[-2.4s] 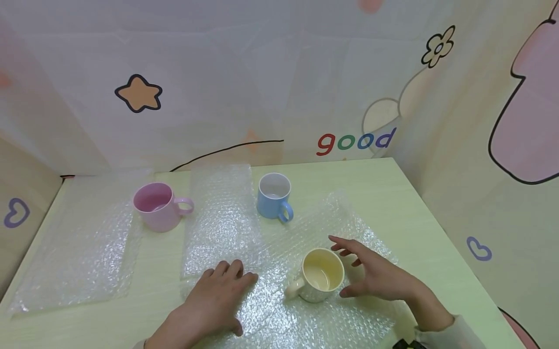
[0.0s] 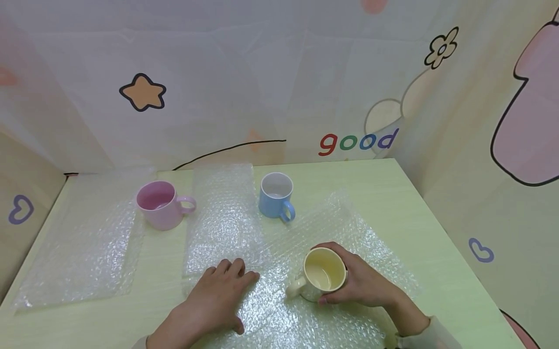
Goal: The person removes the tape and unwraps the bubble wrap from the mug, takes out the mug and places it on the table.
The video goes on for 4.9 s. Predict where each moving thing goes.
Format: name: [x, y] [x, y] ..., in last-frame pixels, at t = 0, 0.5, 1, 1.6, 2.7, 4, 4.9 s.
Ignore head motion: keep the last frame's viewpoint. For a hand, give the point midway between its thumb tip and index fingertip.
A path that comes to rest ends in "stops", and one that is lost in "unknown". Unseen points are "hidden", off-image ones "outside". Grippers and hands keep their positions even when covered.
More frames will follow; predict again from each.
pale yellow mug: [323, 274] [324, 273] [327, 270] [331, 265] [337, 260] [343, 259] [344, 258]
clear bubble wrap sheet: [307, 288] [307, 288] [307, 288] [307, 288] [304, 290] [297, 290] [281, 281]
left hand: [256, 298] [256, 298] [256, 297] [256, 298] [266, 342] outside [203, 292]

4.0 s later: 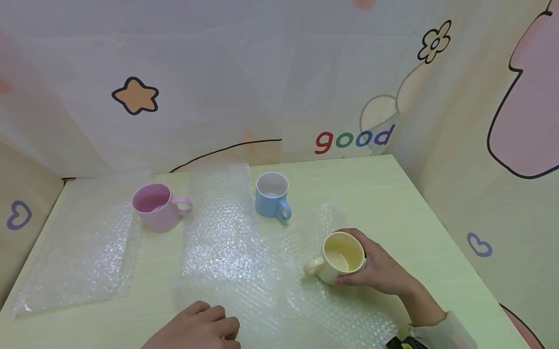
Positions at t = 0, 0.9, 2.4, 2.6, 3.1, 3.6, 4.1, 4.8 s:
pale yellow mug: [340, 257] [340, 256] [346, 256] [346, 258] [338, 259] [348, 258] [369, 261] [375, 263]
clear bubble wrap sheet: [293, 289] [276, 280] [302, 286] [302, 286] [296, 285] stops
left hand: outside [199, 292] [290, 281] [291, 279] [305, 281] [313, 279] [317, 271] [320, 270]
right hand: [334, 251] [335, 250] [340, 250] [340, 252] [332, 254] [339, 253] [360, 255] [366, 257]

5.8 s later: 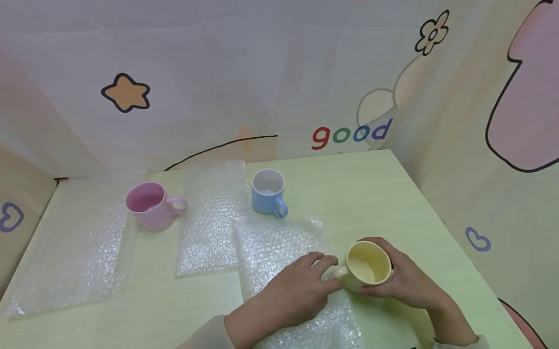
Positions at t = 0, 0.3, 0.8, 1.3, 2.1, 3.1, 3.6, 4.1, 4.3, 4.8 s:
pale yellow mug: [364, 267] [375, 264] [388, 258] [379, 259] [379, 259] [397, 253] [402, 248] [405, 239] [406, 235] [403, 225]
clear bubble wrap sheet: [294, 286] [296, 286] [299, 286] [301, 287] [301, 286] [328, 286] [346, 280] [354, 273] [353, 265] [339, 239]
left hand: [331, 279] [337, 278] [337, 293] [334, 300] [327, 305] [348, 311] [362, 300] [369, 287] [365, 277] [350, 252]
right hand: [357, 260] [366, 259] [377, 252] [369, 252] [369, 253] [385, 248] [389, 242] [393, 233] [393, 229] [392, 218]

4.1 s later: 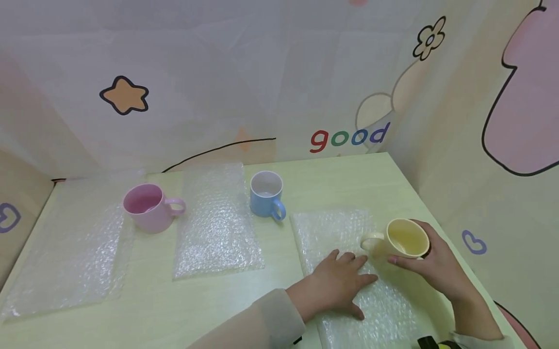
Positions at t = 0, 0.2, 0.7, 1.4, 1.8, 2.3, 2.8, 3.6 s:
pale yellow mug: [402, 241] [403, 238] [400, 228] [390, 209] [388, 197] [382, 187] [379, 184] hidden
clear bubble wrap sheet: [351, 275] [350, 267] [337, 242] [331, 222] [330, 215] [327, 207] hidden hidden
left hand: [366, 290] [362, 279] [347, 254] [338, 235] [337, 229] [336, 221] unknown
right hand: [390, 235] [390, 231] [389, 221] [384, 202] [382, 190] [377, 179] [375, 176] unknown

